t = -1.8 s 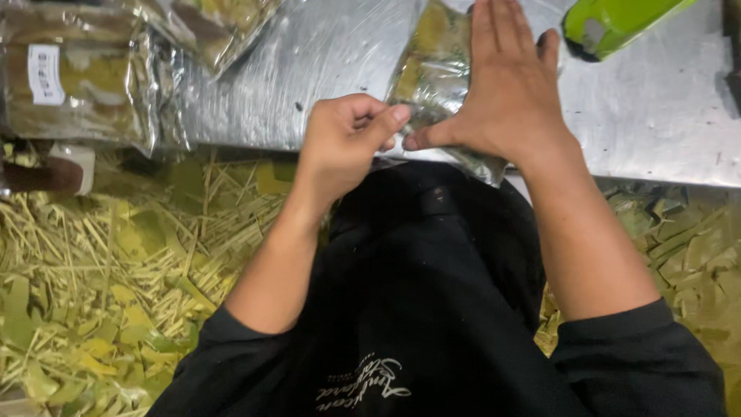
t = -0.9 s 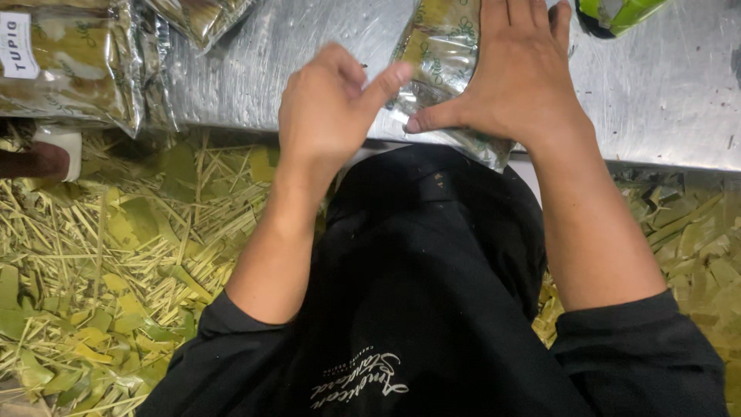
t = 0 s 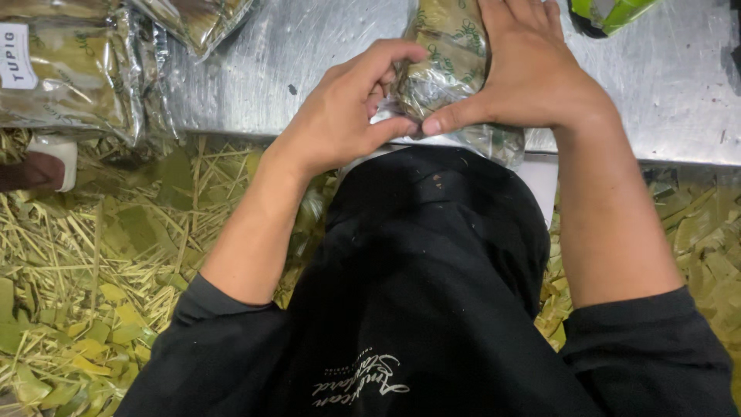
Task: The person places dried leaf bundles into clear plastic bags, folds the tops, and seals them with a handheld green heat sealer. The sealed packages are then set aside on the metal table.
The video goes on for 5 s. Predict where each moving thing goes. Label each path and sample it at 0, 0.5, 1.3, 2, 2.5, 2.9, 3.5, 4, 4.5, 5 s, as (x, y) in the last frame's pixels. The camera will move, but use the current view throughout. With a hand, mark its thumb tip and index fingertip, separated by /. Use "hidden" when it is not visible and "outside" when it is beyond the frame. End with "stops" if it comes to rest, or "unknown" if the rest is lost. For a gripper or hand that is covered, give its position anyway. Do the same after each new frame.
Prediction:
clear bag of leaf-wrapped tupig: hidden hidden hidden outside outside outside (485, 38) (363, 63) (386, 56) (405, 56)
left hand: (413, 131)/(418, 53) (389, 112)/outside unknown
right hand: (434, 134)/outside (452, 118)/outside (513, 21)/outside (521, 6)/outside (506, 4)/outside outside (493, 62)/outside (468, 46)/(438, 7) (425, 72)/(394, 30) (435, 39)/(429, 2)

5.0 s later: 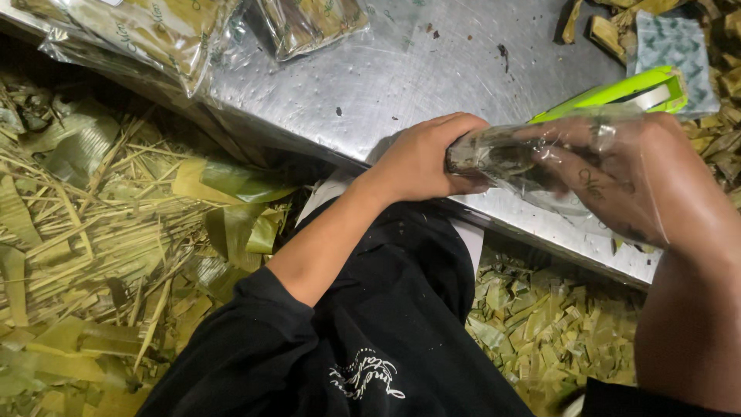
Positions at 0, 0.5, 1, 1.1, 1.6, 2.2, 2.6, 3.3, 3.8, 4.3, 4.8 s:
clear bag of leaf-wrapped tupig: (507, 159) (502, 156) (501, 163) (500, 165) (502, 160) (524, 164) (535, 176) (521, 174) (518, 181) (512, 194) (517, 199)
left hand: (484, 189)/(488, 135) (478, 197)/(486, 128) (480, 196)/(487, 135) (480, 198)/(487, 135) (480, 197)/(487, 129) (495, 196)/(507, 144) (491, 203)/(511, 152) (490, 206)/(506, 155) (511, 190)/(512, 155) (515, 181)/(511, 160) (533, 204)/(532, 164)
right hand: (545, 158)/(532, 140) (533, 141)/(527, 121) (526, 168)/(524, 157) (522, 167)/(516, 156) (511, 168)/(510, 157) (637, 206)/(607, 181) (666, 210)/(611, 197) (643, 176)/(662, 172) (531, 195)/(548, 156) (570, 189)/(573, 176) (578, 195)/(563, 185)

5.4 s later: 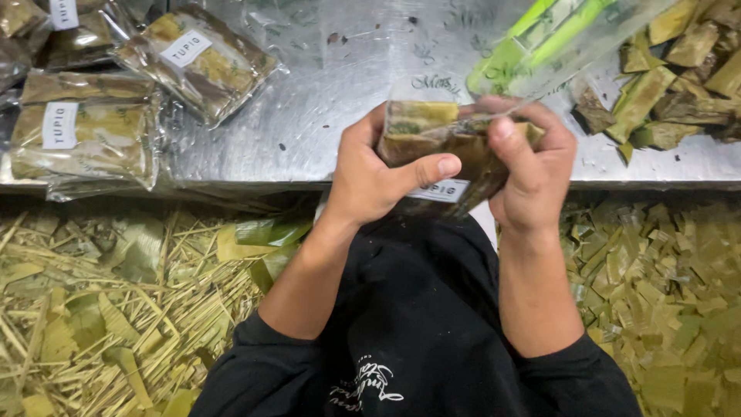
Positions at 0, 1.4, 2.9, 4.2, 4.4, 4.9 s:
clear bag of leaf-wrapped tupig: (449, 154) (463, 149) (409, 105) (394, 131) (400, 130) (403, 130)
left hand: (445, 158)/(436, 115) (450, 180)/(433, 143) (387, 156)/(398, 137) (380, 129)/(371, 143) (385, 114)/(374, 115) (375, 103)/(360, 114)
right hand: (500, 123)/(491, 106) (470, 126)/(493, 115) (451, 151)/(446, 145) (439, 155)/(434, 163) (437, 149)/(434, 152) (444, 128)/(437, 145)

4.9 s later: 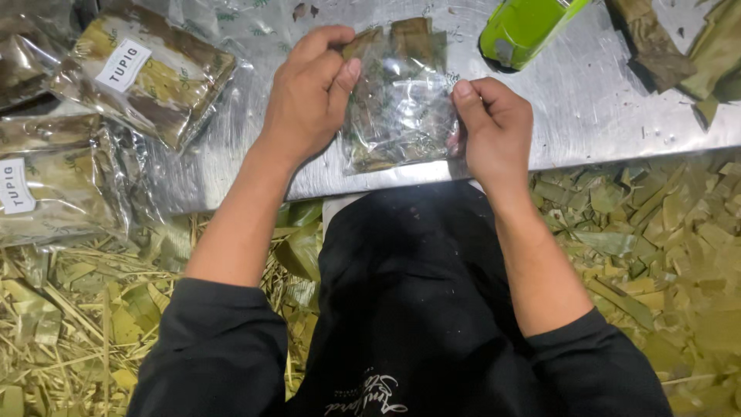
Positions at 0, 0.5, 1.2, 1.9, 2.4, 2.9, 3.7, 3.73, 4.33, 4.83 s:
clear bag of leaf-wrapped tupig: (401, 96) (394, 87) (390, 92) (405, 111) (408, 114) (410, 117) (396, 127) (395, 128) (398, 135) (420, 142)
left hand: (357, 66)/(340, 81) (349, 59)/(328, 80) (346, 72)/(332, 86) (364, 133)/(355, 140) (368, 118)/(343, 112) (423, 120)/(371, 44) (380, 181)/(383, 69) (375, 182)/(381, 69) (363, 198)/(373, 55) outside
right hand: (460, 84)/(452, 106) (456, 50)/(467, 86) (439, 59)/(447, 53) (382, 154)/(423, 35) (391, 170)/(414, 37) (400, 169)/(402, 42) (395, 203)/(397, 41) (394, 203)/(397, 41) (392, 200)/(400, 59) (396, 199)/(408, 60)

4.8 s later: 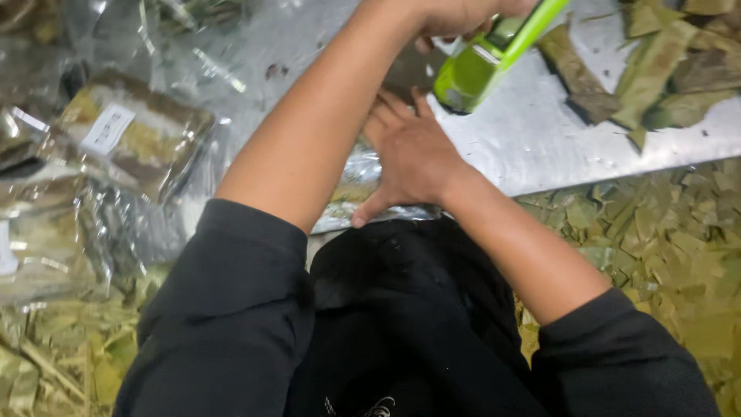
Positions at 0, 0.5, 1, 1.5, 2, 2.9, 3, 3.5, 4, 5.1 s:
clear bag of leaf-wrapped tupig: (376, 174) (385, 168) (362, 175) (359, 173) (364, 170) (369, 167) (370, 166) (374, 170) (369, 157) (361, 165)
left hand: (513, 8)/(488, 14) (490, 39)/(466, 56) (337, 119)/(334, 102) (336, 138)/(329, 116) (313, 115)/(304, 84) unknown
right hand: (360, 228)/(357, 101) (367, 221)/(362, 104) (357, 230)/(356, 110) (358, 230)/(354, 109) (357, 229)/(358, 108) (355, 223)/(365, 100) (355, 222)/(365, 99) (356, 216)/(363, 100) (362, 213)/(368, 94) unknown

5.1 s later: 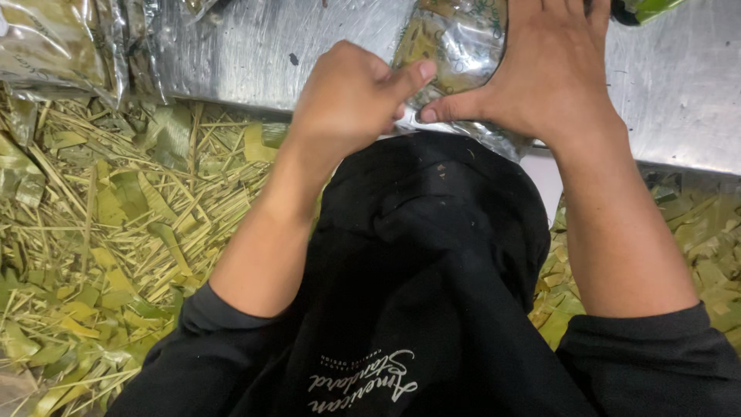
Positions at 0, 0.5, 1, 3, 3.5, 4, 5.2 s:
clear bag of leaf-wrapped tupig: hidden hidden hidden outside outside outside (516, 39)
left hand: (431, 68)/(381, 120) (442, 62)/(385, 72) (421, 112)/(403, 45) outside unknown

